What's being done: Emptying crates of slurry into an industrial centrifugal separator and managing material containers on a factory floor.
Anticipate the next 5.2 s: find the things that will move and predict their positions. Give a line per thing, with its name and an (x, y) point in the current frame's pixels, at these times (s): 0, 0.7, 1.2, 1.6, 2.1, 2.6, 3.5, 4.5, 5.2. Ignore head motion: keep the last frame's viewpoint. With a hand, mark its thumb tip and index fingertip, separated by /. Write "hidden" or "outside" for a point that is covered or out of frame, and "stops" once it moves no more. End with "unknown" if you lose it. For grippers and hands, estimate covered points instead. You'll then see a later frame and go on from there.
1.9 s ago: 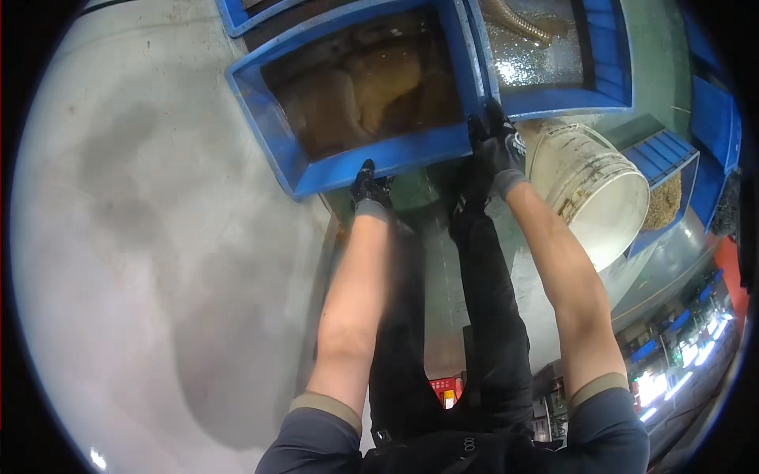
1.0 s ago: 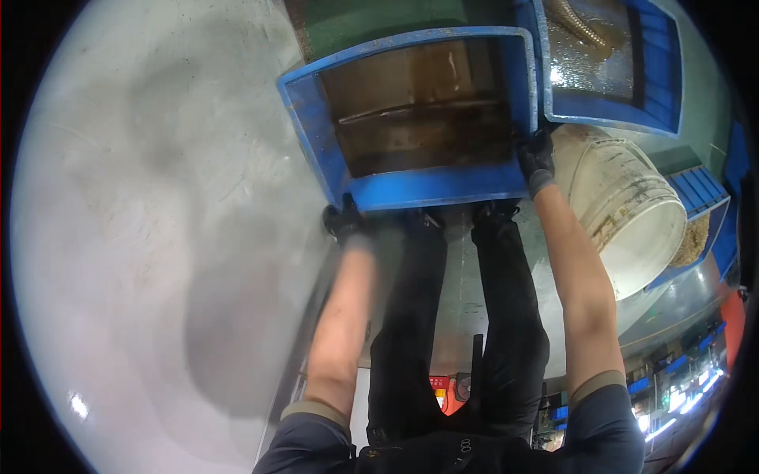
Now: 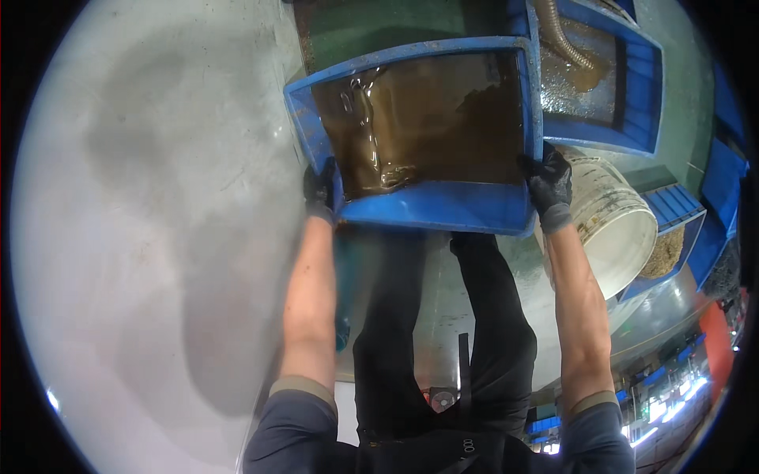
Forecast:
blue plastic crate: (421, 133) (446, 134) (527, 252) (625, 388) (606, 446) (591, 421) (588, 412) (593, 387) (596, 394)
left hand: (331, 159)/(324, 158) (331, 161)/(328, 161) (272, 287)/(278, 238) (368, 443)/(355, 362) (636, 460)/(653, 425) (617, 390)/(620, 371) (609, 410)/(601, 397) (560, 332)/(550, 325) (561, 330)/(548, 318)
right hand: (525, 157)/(531, 144) (581, 173)/(586, 158) (660, 288)/(664, 265) (647, 395)/(659, 376) (580, 453)/(583, 444) (568, 447)/(569, 441) (571, 426)/(571, 420) (610, 425)/(612, 419) (622, 436)/(623, 427)

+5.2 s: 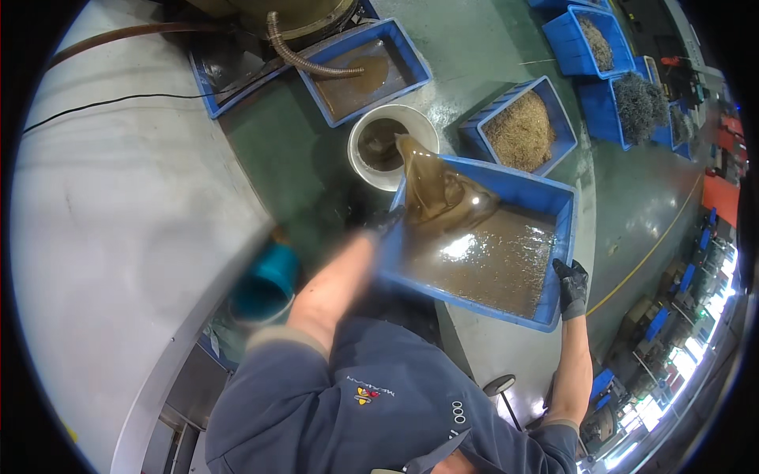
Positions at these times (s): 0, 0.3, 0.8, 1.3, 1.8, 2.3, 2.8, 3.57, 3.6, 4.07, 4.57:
blue plastic crate: (477, 241) (476, 241) (477, 242) (480, 232) (485, 214) (483, 208) (483, 214) (468, 206) (435, 199) (300, 170) (261, 147)
left hand: (399, 209)/(395, 212) (405, 208)/(397, 213) (405, 191)/(377, 177) (390, 207)/(370, 200) (383, 207)/(393, 212) (397, 205)/(409, 210) (399, 196)/(407, 201) (380, 209)/(369, 201) (366, 207)/(354, 201) (225, 201)/(221, 199) (270, 205)/(277, 196)
right hand: (558, 262)/(559, 259) (560, 254)/(563, 258) (568, 239)/(577, 233) (580, 194)/(579, 179) (589, 167)/(575, 139) (589, 154)/(567, 125) (595, 181)/(593, 164) (548, 234)/(551, 218) (538, 228)/(541, 213) (393, 168)/(394, 153) (323, 132)/(330, 121)

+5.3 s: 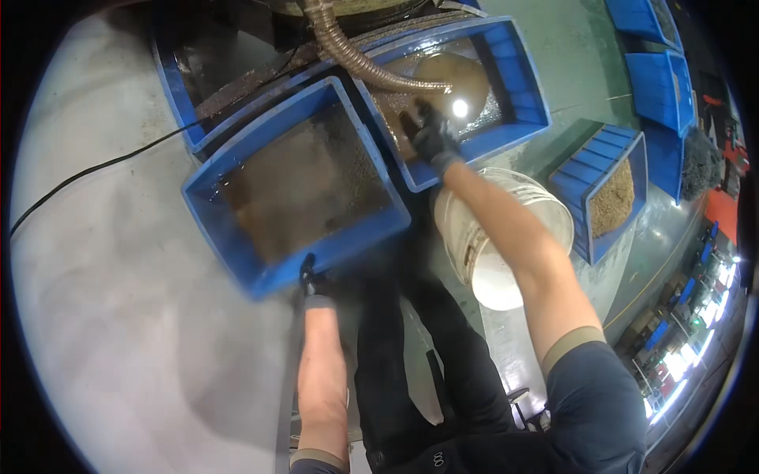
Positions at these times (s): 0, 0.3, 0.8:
blue plastic crate: (296, 187) (295, 165) (294, 166)
corrugated drain hose: (362, 66) (362, 69) (357, 91)
left hand: (313, 252)/(316, 246) (311, 230)/(310, 226) (309, 227)/(317, 223)
right hand: (400, 118)/(419, 100) (402, 95)/(408, 67) (414, 123)/(415, 104)

